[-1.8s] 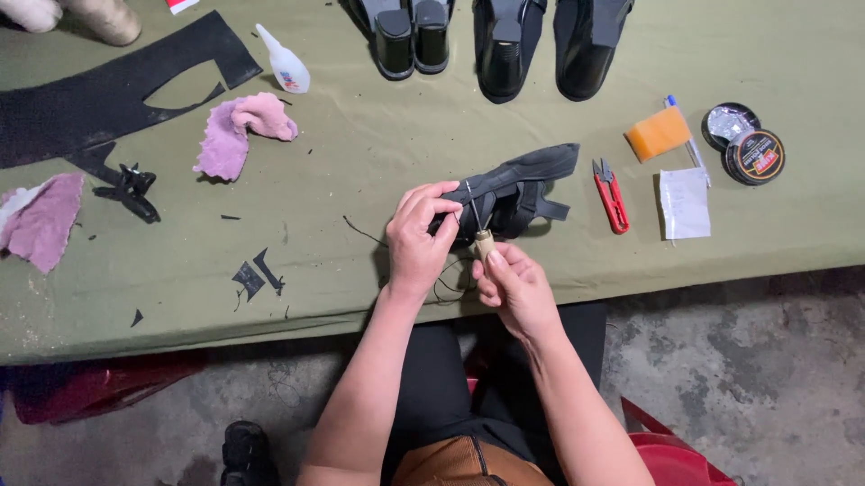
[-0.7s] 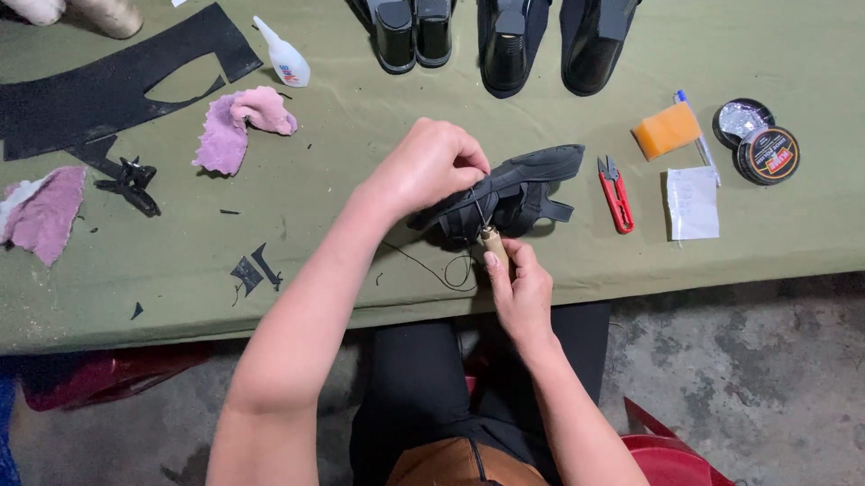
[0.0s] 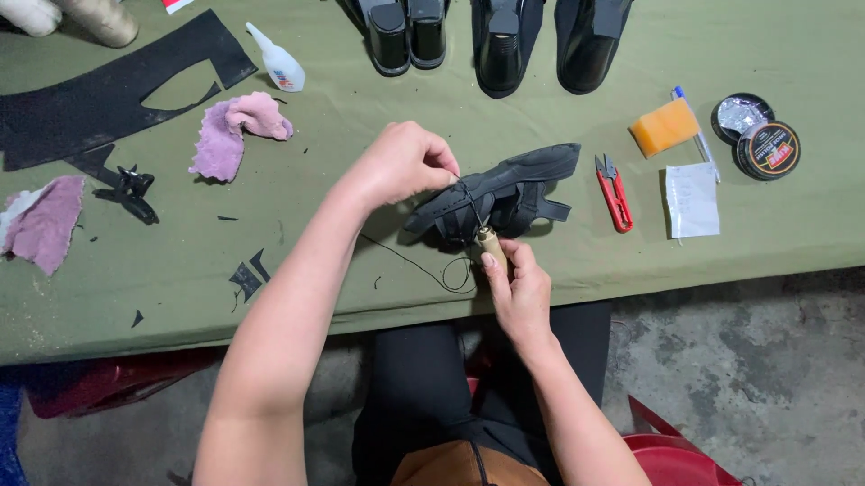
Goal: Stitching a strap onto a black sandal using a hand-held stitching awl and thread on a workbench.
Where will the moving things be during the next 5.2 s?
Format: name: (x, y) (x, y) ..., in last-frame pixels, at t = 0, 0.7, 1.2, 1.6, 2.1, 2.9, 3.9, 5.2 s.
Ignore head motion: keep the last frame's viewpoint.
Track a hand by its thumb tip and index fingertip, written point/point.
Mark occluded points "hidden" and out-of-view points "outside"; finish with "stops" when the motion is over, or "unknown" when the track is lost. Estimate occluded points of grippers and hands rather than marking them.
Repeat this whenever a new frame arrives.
wooden-handled stitching awl: (487, 240) (485, 240) (483, 242) (482, 245) (483, 246) (485, 254) (485, 263) (485, 269)
left hand: (448, 185)/(453, 183) (453, 200)/(458, 198) (454, 204)/(457, 203) (454, 206)/(458, 207) (456, 208)/(460, 208) (459, 212)/(458, 220) (460, 216)/(458, 226) (462, 220)/(459, 226)
right hand: (488, 257)/(495, 246) (486, 256)/(492, 247) (480, 259)/(491, 248) (493, 259)/(482, 253) (486, 260)/(494, 248) (485, 270)/(496, 256) (487, 279)/(491, 262) (488, 286)/(493, 268)

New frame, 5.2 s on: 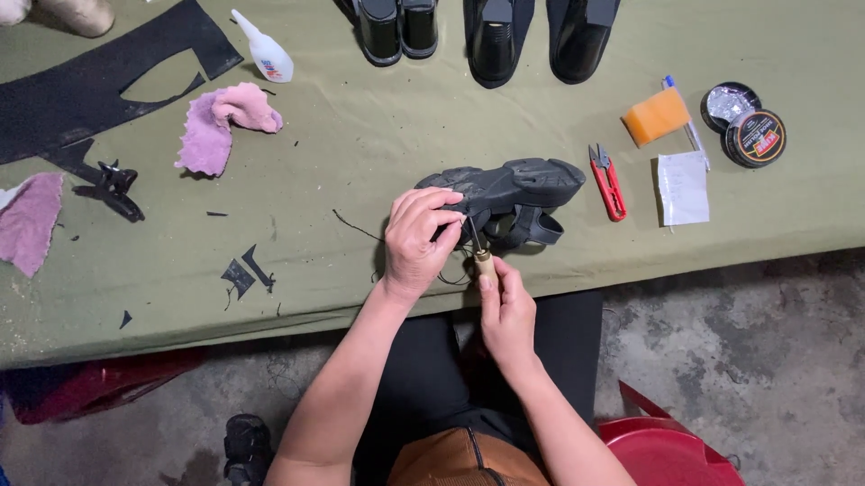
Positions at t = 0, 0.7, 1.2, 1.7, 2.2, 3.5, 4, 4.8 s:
black strapped sandal: (497, 198) (494, 199) (496, 200) (490, 173) (494, 172) (486, 207) stops
wooden-handled stitching awl: (482, 261) (478, 266) (492, 260) (499, 285) (503, 238) (496, 276) (491, 269) (478, 264)
black stitching thread: (450, 278) (446, 276) (451, 270) (449, 263) (449, 258) (450, 270) (443, 276) (443, 276)
left hand: (461, 211)/(459, 218) (458, 210)/(456, 216) (461, 210)/(458, 216) (446, 183)/(447, 191) (454, 198)/(450, 203) (448, 211)/(444, 219) (451, 216)/(449, 205) (452, 215)/(452, 204)
right hand: (486, 278)/(490, 260) (490, 280)/(465, 272) (493, 276)/(502, 257) (503, 301)/(501, 281) (489, 254)/(497, 237) (502, 286)/(496, 257) (497, 279)/(488, 253) (477, 277)/(484, 247)

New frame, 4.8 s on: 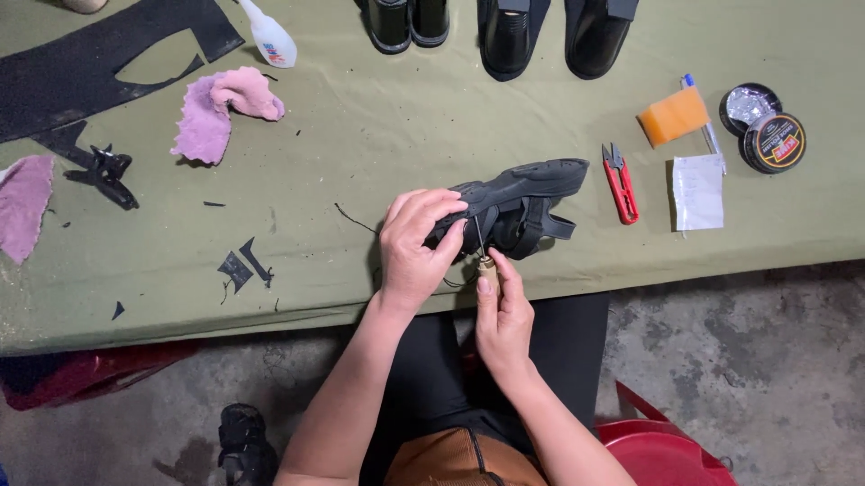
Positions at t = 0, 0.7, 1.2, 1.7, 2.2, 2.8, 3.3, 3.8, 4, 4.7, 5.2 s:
wooden-handled stitching awl: (487, 267) (483, 258) (480, 253) (488, 252) (490, 251) (485, 258) (483, 257) (482, 258) (479, 260) (474, 260) (471, 259)
left hand: (463, 216)/(464, 206) (458, 213)/(459, 199) (457, 209)/(452, 195) (457, 215)/(454, 203) (461, 217)/(462, 204) (460, 220)/(461, 217) (465, 198)/(468, 206) (448, 201)/(441, 212) (456, 198)/(448, 213) (450, 188)/(456, 203) (448, 188)/(453, 202)
right hand: (486, 281)/(493, 250) (480, 271)/(492, 245) (482, 263)/(482, 246) (484, 266)/(498, 244) (485, 266)/(501, 242) (479, 271)/(496, 248) (478, 272)/(494, 246) (475, 273)/(492, 247) (474, 274)/(492, 249) stops

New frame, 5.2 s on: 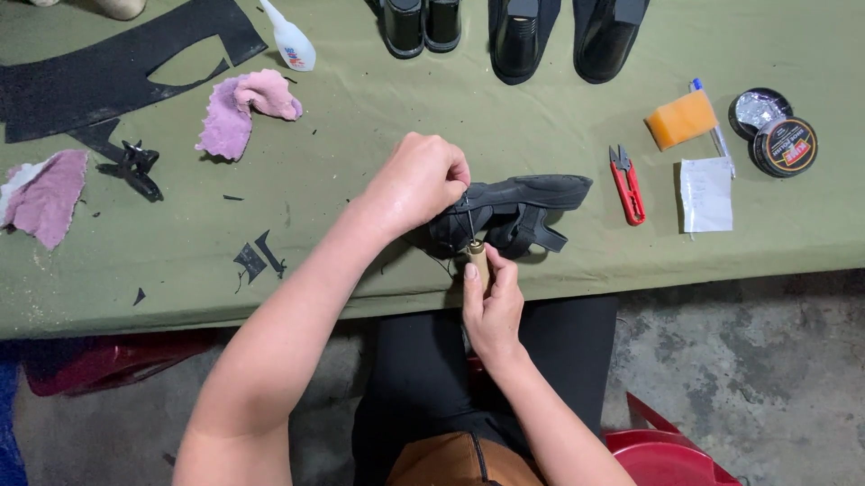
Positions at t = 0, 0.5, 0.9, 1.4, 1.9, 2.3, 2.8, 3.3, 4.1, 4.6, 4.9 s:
black strapped sandal: (501, 215) (501, 215) (501, 215) (495, 211) (490, 201) (485, 198) (480, 199) (473, 196) (470, 203) (466, 203) (474, 200)
wooden-handled stitching awl: (476, 252) (473, 253) (473, 251) (470, 250) (469, 241) (468, 241) (465, 245) (463, 242) (458, 253) stops
black stitching thread: (445, 267) (446, 265) (444, 265) (441, 264) (435, 265) (436, 266) (435, 264) (425, 261) (427, 266) (432, 264) (443, 271)
left hand: (454, 182)/(458, 195) (451, 187)/(459, 194) (447, 190)/(458, 193) (446, 203)/(453, 193) (444, 187)/(453, 182) (441, 187)/(451, 186) (432, 197)/(443, 189) (448, 254)/(453, 225) (423, 216)/(416, 190) (414, 220)/(402, 198) (417, 252)/(409, 240)
right hand: (472, 268)/(489, 250) (467, 267)/(487, 248) (464, 268)/(486, 246) (461, 269)/(483, 250) (461, 257)/(483, 239) (458, 258)/(482, 240) (456, 260)/(478, 240) (457, 261)/(476, 239) (460, 287)/(471, 267) (445, 229)/(450, 229) (449, 243)/(448, 246)

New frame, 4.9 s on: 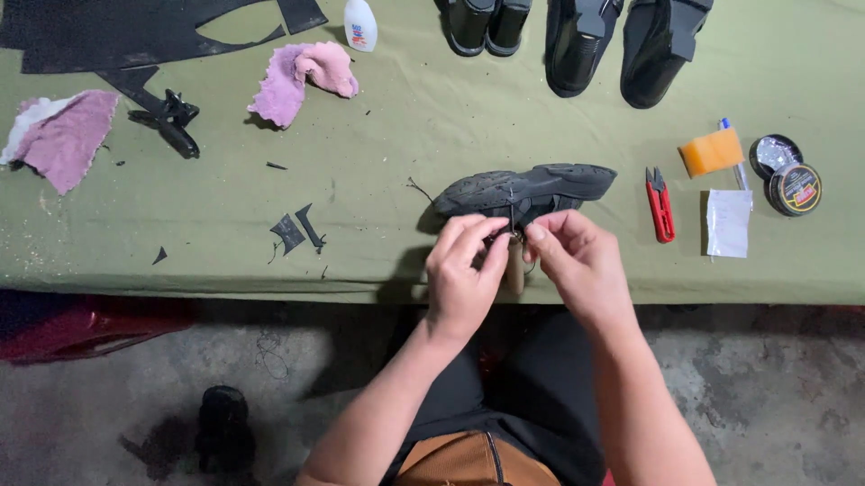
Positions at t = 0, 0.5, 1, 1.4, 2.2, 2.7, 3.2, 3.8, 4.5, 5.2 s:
black strapped sandal: (526, 198) (526, 198) (526, 198) (526, 198) (533, 195) (532, 197) (531, 193) (530, 195) (531, 194) (536, 161)
wooden-handled stitching awl: (515, 250) (515, 250) (515, 250) (518, 239) (516, 237) (513, 239) (507, 229) (503, 228) (507, 228) (529, 224)
black stitching thread: (528, 254) (515, 261) (510, 259) (509, 250) (500, 241) (500, 246) (493, 236) (488, 236) (485, 239) (487, 249)
left hand: (507, 233)/(506, 219) (509, 234)/(504, 202) (508, 237)/(497, 211) (501, 220)/(507, 217) (512, 173)/(514, 174) (503, 177)/(509, 176) (495, 165)/(504, 158) (491, 159)/(499, 156) (491, 164)/(494, 161) (503, 171)/(507, 166)
right hand: (531, 228)/(527, 232) (521, 268)/(520, 266) (511, 275)/(506, 276) (508, 259)/(533, 249) (506, 253)/(524, 252) (505, 255)/(522, 252) (498, 245)/(513, 243) (499, 241)/(492, 237) (501, 246)/(495, 247) (526, 241)/(524, 233)

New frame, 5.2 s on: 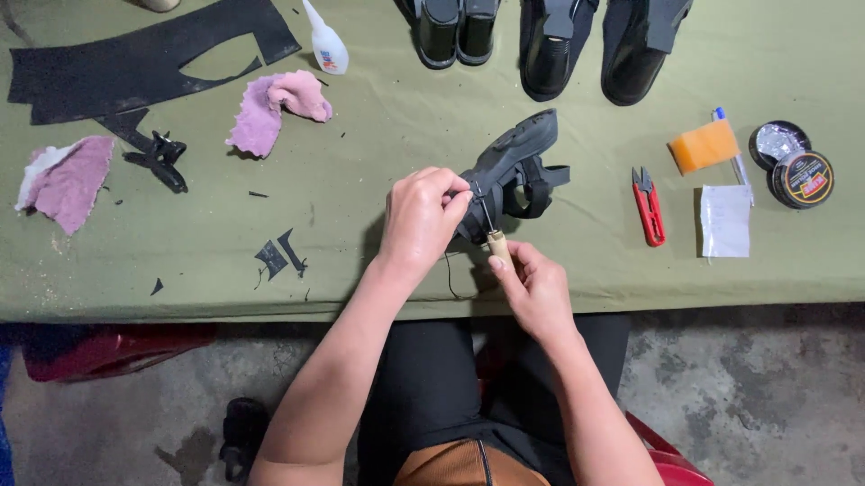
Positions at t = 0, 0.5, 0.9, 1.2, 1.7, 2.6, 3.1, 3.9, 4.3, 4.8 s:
black strapped sandal: (500, 180) (514, 191) (520, 196) stops
black stitching thread: (450, 273) (451, 271) (450, 267) (450, 270) (482, 231) (454, 267) stops
left hand: (462, 194)/(465, 189) (465, 191)/(472, 194) (476, 184)/(481, 184) (475, 188)/(486, 181) (489, 222)/(473, 215) (498, 162)/(496, 173) (469, 166)/(470, 187) (509, 174)/(508, 188) (509, 159)/(507, 168) (481, 155)/(488, 170)

